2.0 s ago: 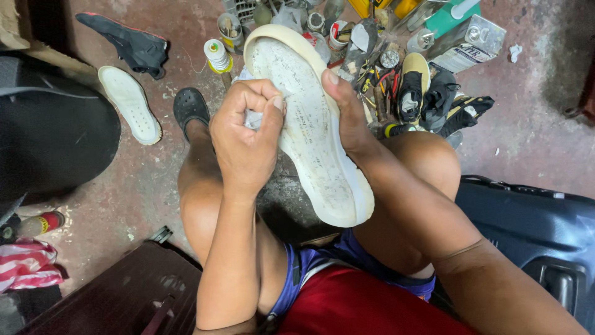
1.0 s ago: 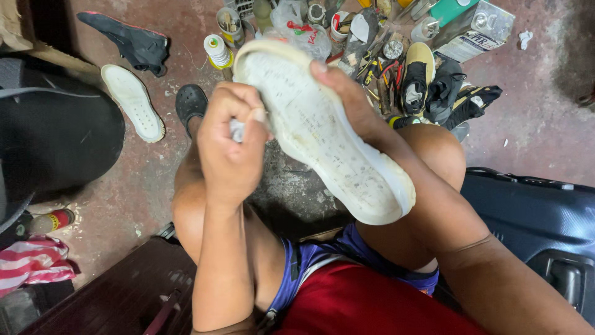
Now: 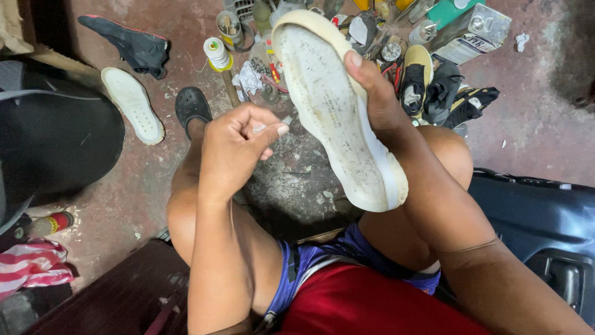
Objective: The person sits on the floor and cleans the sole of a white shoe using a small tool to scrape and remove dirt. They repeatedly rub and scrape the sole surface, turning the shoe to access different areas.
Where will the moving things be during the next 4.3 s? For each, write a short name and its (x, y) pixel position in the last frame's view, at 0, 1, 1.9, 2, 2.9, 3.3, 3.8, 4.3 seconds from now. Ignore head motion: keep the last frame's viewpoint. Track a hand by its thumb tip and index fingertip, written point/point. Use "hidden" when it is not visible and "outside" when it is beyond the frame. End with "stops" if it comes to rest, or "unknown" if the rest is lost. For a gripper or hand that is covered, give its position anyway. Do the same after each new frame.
white shoe sole with cream rim: (337, 114) (337, 114) (346, 122) (343, 122) (331, 141) (334, 139) (338, 141) (329, 139)
right hand: (350, 54)/(306, 58) (367, 53)/(346, 47) (364, 50)/(312, 47) (360, 53)/(308, 53) (318, 76)/(288, 93) (317, 70)/(286, 90) (316, 67)/(288, 94) (304, 67)/(277, 94)

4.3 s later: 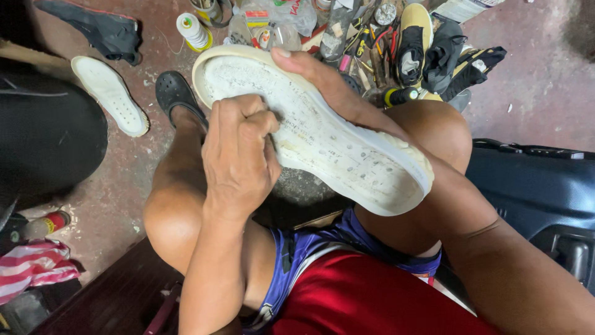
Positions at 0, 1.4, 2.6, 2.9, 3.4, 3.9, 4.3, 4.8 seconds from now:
white shoe sole with cream rim: (314, 130) (310, 131) (302, 132) (306, 133) (302, 129) (308, 130) (307, 126) (307, 138)
left hand: (261, 124)/(268, 117) (265, 115)/(259, 108) (243, 115)/(234, 133) (247, 112)/(231, 128) (267, 119)/(254, 114) (258, 122)/(254, 130) (267, 125)/(268, 137) (254, 119)/(241, 142)
right hand: (276, 50)/(250, 84) (273, 66)/(245, 93) (265, 63)/(240, 91) (264, 64)/(240, 94) (262, 67)/(237, 91) (267, 64)/(239, 85) (269, 60)/(239, 85) (271, 62)/(245, 86)

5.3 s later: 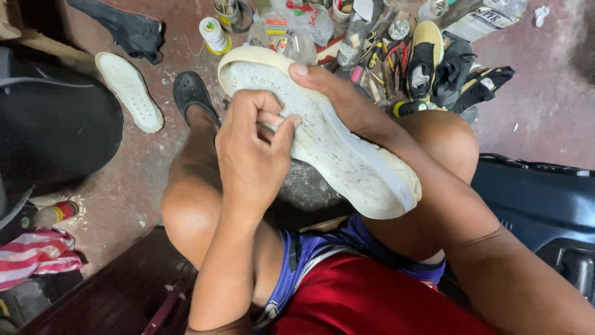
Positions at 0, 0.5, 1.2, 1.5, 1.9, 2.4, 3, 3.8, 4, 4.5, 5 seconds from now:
white shoe sole with cream rim: (319, 133) (322, 136) (330, 132) (335, 129) (347, 142) (344, 139) (343, 155) (332, 141) (331, 144) (323, 140) (317, 127)
small grey piece of sandpaper: (271, 127) (271, 134) (288, 116) hidden hidden hidden hidden (301, 128) (291, 133) (288, 131) (288, 129)
left hand: (297, 118)/(271, 110) (289, 118)/(268, 119) (300, 123)/(293, 103) (307, 119)/(312, 107) (314, 121)/(312, 125) (306, 130)/(307, 134) (299, 119)/(286, 126) (320, 133)/(311, 111) (315, 132)/(302, 120) (312, 132)/(297, 112) (303, 121)/(304, 106)
right hand: (297, 68)/(268, 88) (302, 73)/(280, 83) (311, 60)/(281, 80) (319, 52)/(286, 76) (331, 63)/(304, 85) (324, 66)/(297, 87) (321, 65)/(293, 90) (310, 79)/(279, 90) (313, 80)/(279, 89) (298, 81)/(266, 84) (303, 72)/(272, 65)

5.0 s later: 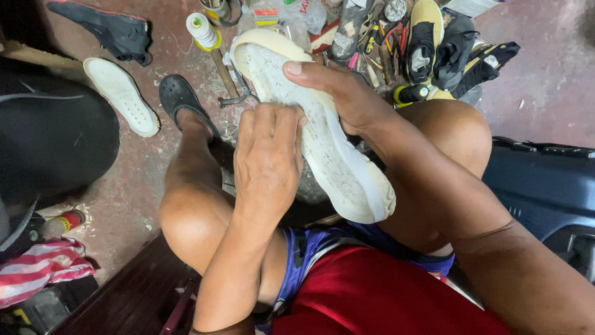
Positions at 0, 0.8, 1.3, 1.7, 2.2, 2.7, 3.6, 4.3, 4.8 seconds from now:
white shoe sole with cream rim: (314, 128) (327, 136) (320, 138) (327, 142) (329, 132) (335, 120) (314, 116) (319, 111) (309, 115)
left hand: (298, 122)/(298, 107) (303, 121)/(297, 121) (316, 138)/(305, 120) (312, 137)/(304, 132) (318, 126)/(311, 123) (285, 114)/(280, 119) (302, 95)/(288, 105) (291, 102)/(274, 99) (287, 93)/(274, 83)
right hand: (295, 72)/(264, 67) (312, 47)/(268, 44) (298, 71)/(268, 76) (305, 61)/(271, 68) (319, 43)/(275, 44) (332, 39)/(280, 42) (315, 92)/(280, 19) (332, 72)/(294, 42) (313, 78)/(285, 31)

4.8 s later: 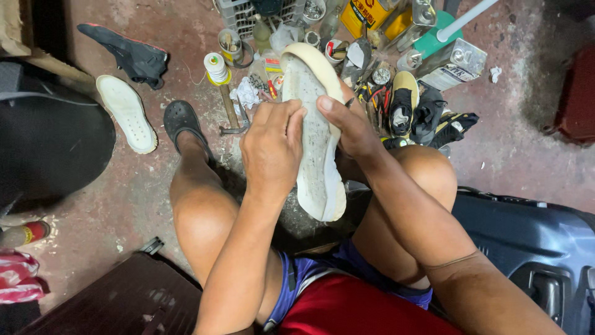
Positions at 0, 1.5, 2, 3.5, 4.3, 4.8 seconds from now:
white shoe sole with cream rim: (314, 132) (309, 126) (302, 133) (323, 133) (337, 133) (335, 127)
left hand: (302, 110)/(294, 100) (273, 97)/(273, 96) (273, 97)/(267, 94) (305, 136)/(298, 115) (308, 135)/(315, 125) (310, 127)/(316, 122)
right hand: (325, 101)/(305, 68) (339, 89)/(300, 73) (314, 109)/(293, 71) (339, 83)/(298, 68) (357, 65)/(305, 61) (357, 69)/(311, 54)

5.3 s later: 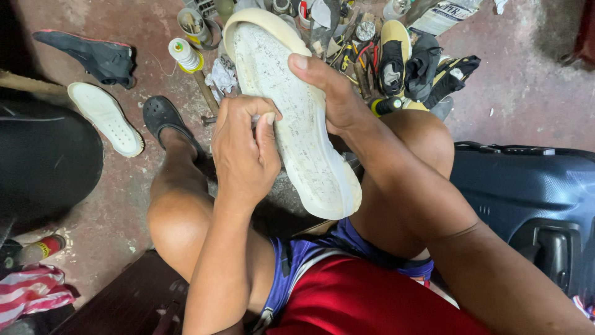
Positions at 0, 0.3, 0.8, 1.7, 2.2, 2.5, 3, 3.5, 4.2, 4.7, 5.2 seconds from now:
white shoe sole with cream rim: (295, 115) (294, 109) (296, 108) (329, 97) (336, 100) (333, 95) (302, 105) (290, 106) (286, 106) (284, 109) (280, 112)
small grey piece of sandpaper: (256, 120) (243, 119) (222, 117) (217, 119) hidden hidden hidden hidden hidden hidden hidden
left hand: (268, 114)/(268, 112) (267, 118)/(268, 113) (233, 111)/(231, 111) (210, 112)/(221, 101) (197, 109)/(208, 110) (150, 119)/(176, 138) (260, 128)/(251, 118) (289, 117)/(283, 109) (284, 122)/(281, 115) (274, 121)/(266, 108) (265, 125)/(267, 130)
right hand: (298, 62)/(252, 48) (309, 52)/(258, 35) (319, 57)/(260, 43) (390, 43)/(292, 25) (401, 50)/(306, 42) (407, 55)/(312, 56) (342, 60)/(281, 50) (304, 56)/(259, 39) (294, 47)/(250, 46) (285, 50)/(245, 49) (292, 44)/(248, 45)

